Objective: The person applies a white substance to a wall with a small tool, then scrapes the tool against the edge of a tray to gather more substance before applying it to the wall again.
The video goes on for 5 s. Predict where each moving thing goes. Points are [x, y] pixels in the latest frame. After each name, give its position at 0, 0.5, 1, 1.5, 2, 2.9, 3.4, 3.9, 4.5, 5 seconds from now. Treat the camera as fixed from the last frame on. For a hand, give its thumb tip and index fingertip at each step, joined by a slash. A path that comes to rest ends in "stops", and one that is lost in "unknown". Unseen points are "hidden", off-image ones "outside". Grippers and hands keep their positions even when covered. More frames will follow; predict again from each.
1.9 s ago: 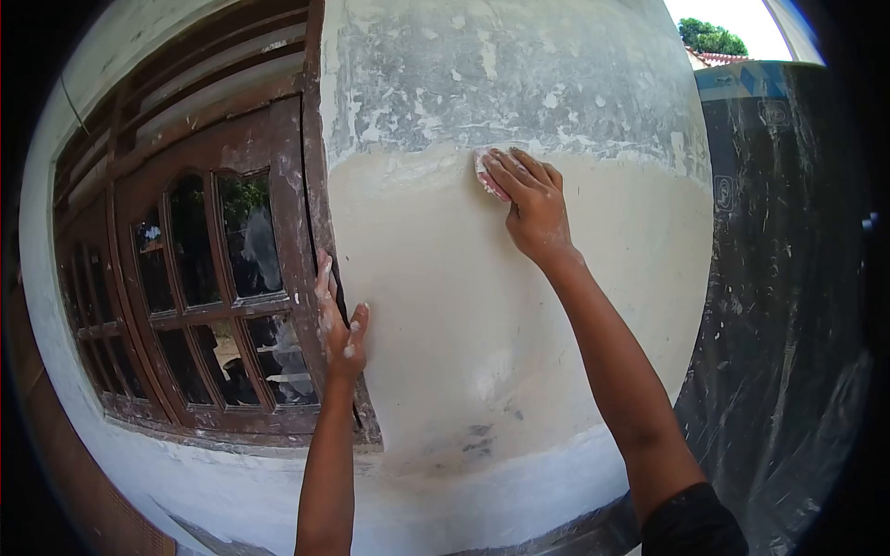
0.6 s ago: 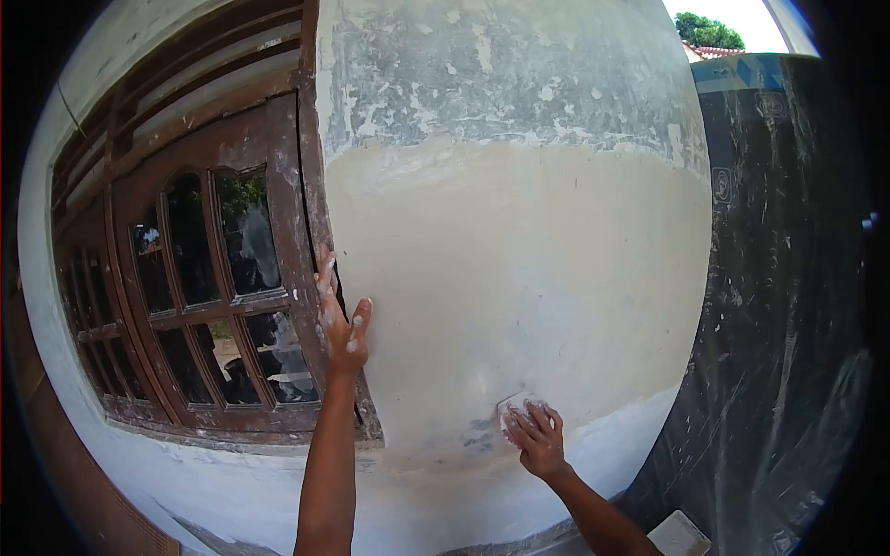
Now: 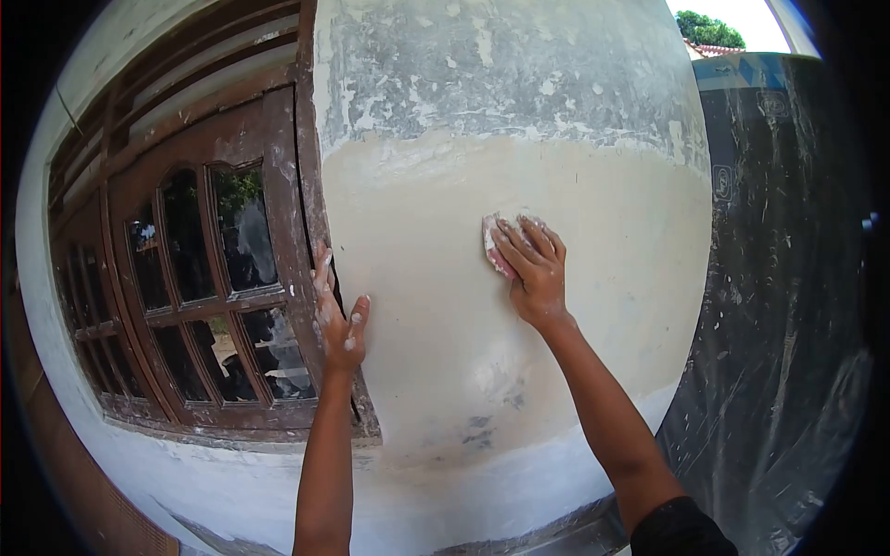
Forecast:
small plaster-covered red plastic scraper: [502, 243] [532, 368] [495, 442] [540, 477] [632, 555] outside outside outside outside outside
right hand: [513, 259]/[497, 233] [535, 393]/[527, 369] [496, 459]/[487, 439] [543, 487]/[544, 473] outside/[633, 554] outside outside outside outside outside

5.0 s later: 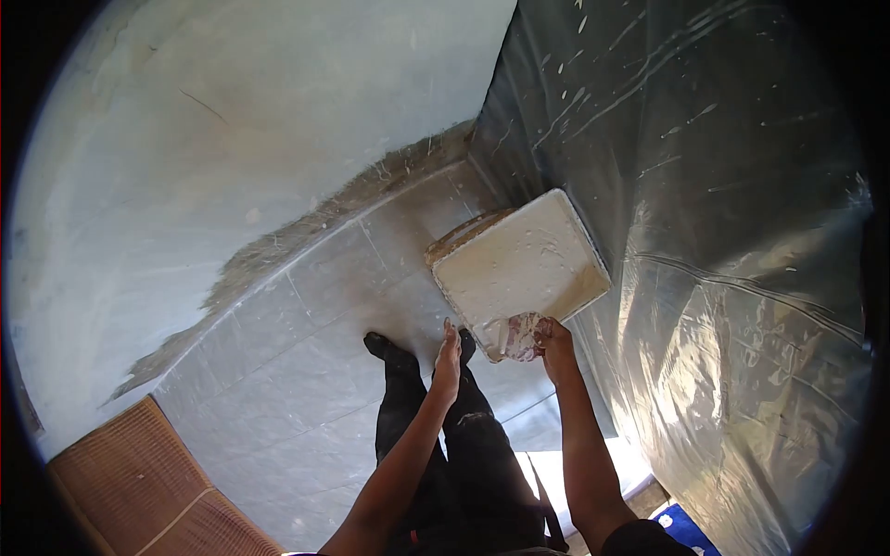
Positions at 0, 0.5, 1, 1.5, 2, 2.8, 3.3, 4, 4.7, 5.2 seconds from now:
small plaster-covered red plastic scraper: [517, 336] [505, 322] [90, 263] hidden hidden hidden hidden hidden hidden [50, 270]
left hand: [447, 333]/[445, 323] [381, 321]/[382, 275] unknown
right hand: [532, 336]/[530, 323] [521, 334]/[524, 303] [102, 312]/[91, 216] unknown

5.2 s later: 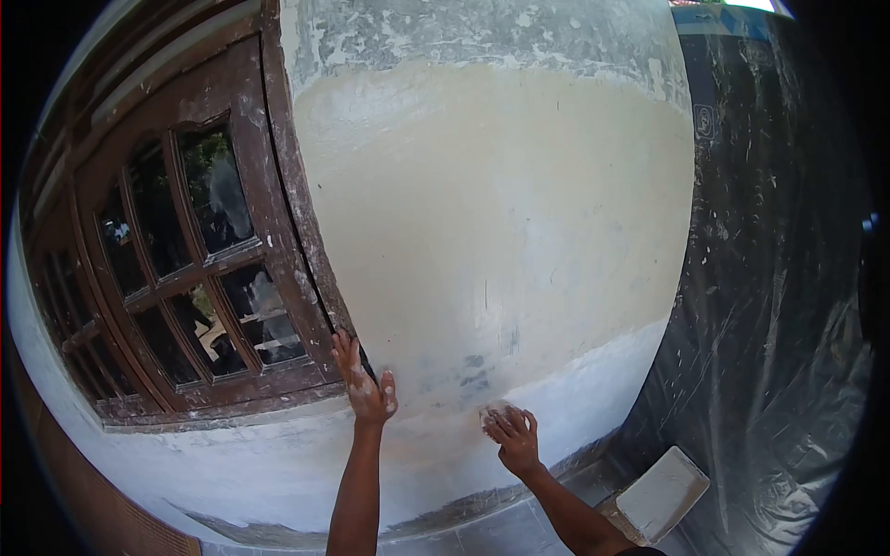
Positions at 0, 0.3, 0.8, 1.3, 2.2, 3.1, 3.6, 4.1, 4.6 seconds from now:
small plaster-covered red plastic scraper: [495, 418] [505, 274] [496, 402] [508, 369] [489, 434] [498, 310] [451, 438] [502, 297] [530, 324]
right hand: [498, 429]/[485, 414] [512, 305]/[495, 275] [500, 417]/[487, 404] [515, 389]/[497, 369] [497, 450]/[486, 434] [509, 338]/[498, 308] [461, 446]/[449, 430] [504, 321]/[497, 291] [529, 347]/[531, 318]

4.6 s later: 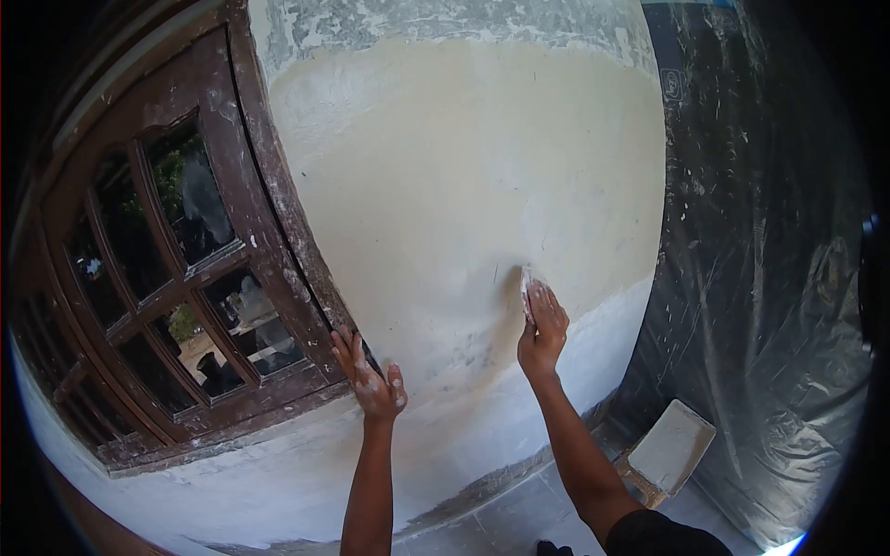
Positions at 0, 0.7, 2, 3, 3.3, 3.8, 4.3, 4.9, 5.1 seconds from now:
small plaster-covered red plastic scraper: [528, 293] [521, 258] [533, 279] [466, 379] [488, 353] [435, 434] [446, 401] [465, 391] [417, 452]
right hand: [530, 317]/[530, 287] [523, 282]/[521, 251] [532, 296]/[536, 268] [465, 397]/[460, 379] [498, 373]/[492, 353] [444, 441]/[441, 425] [439, 414]/[444, 394] [455, 401]/[462, 383] [414, 456]/[412, 440]

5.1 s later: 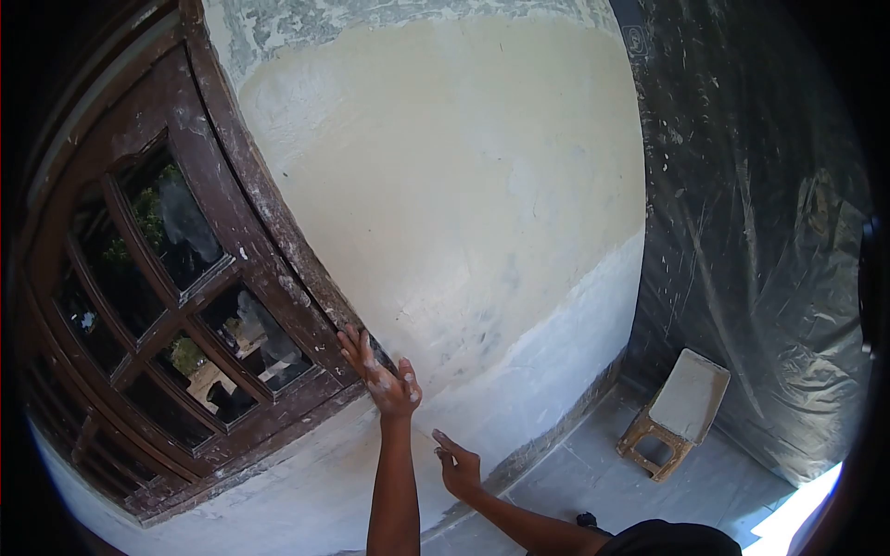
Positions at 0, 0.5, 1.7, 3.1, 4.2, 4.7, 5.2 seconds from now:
small plaster-covered red plastic scraper: [442, 441] [542, 421] [709, 425] [703, 408] [697, 432] [692, 420] [692, 432]
left hand: [405, 359]/[362, 330] [443, 392]/[403, 365] [686, 443]/[675, 452] [679, 439]/[683, 439] stops
right hand: [440, 445]/[436, 430] [556, 419]/[546, 407] [709, 434]/[706, 425] [709, 405]/[704, 403] [702, 426]/[697, 430] [694, 418]/[692, 419] [696, 428]/[695, 427]

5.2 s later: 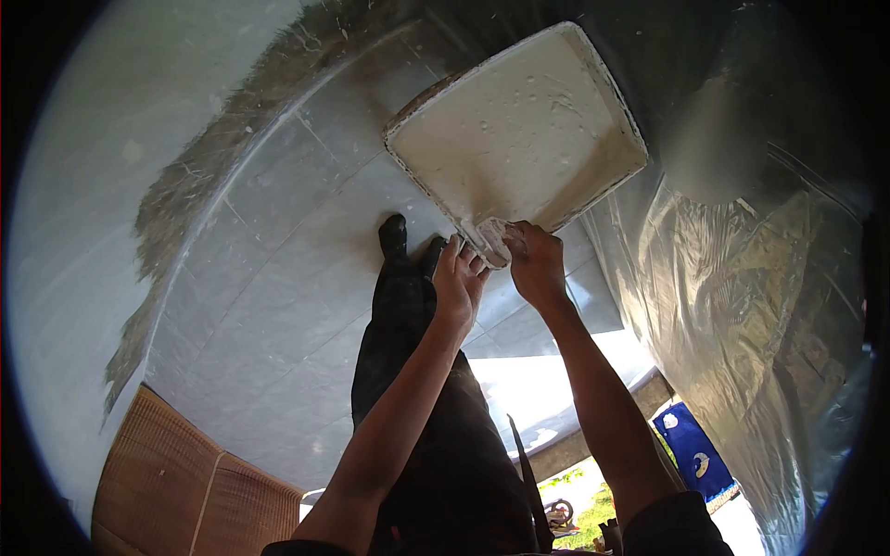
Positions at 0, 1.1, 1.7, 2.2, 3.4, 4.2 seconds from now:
small plaster-covered red plastic scraper: [496, 239] [490, 236] [554, 259] [708, 386] hidden hidden
left hand: [451, 234]/[474, 226] [450, 236]/[478, 226] [447, 254]/[431, 223] unknown
right hand: [509, 237]/[509, 229] [507, 236]/[498, 217] [577, 262]/[564, 233] [700, 466]/[765, 268] unknown

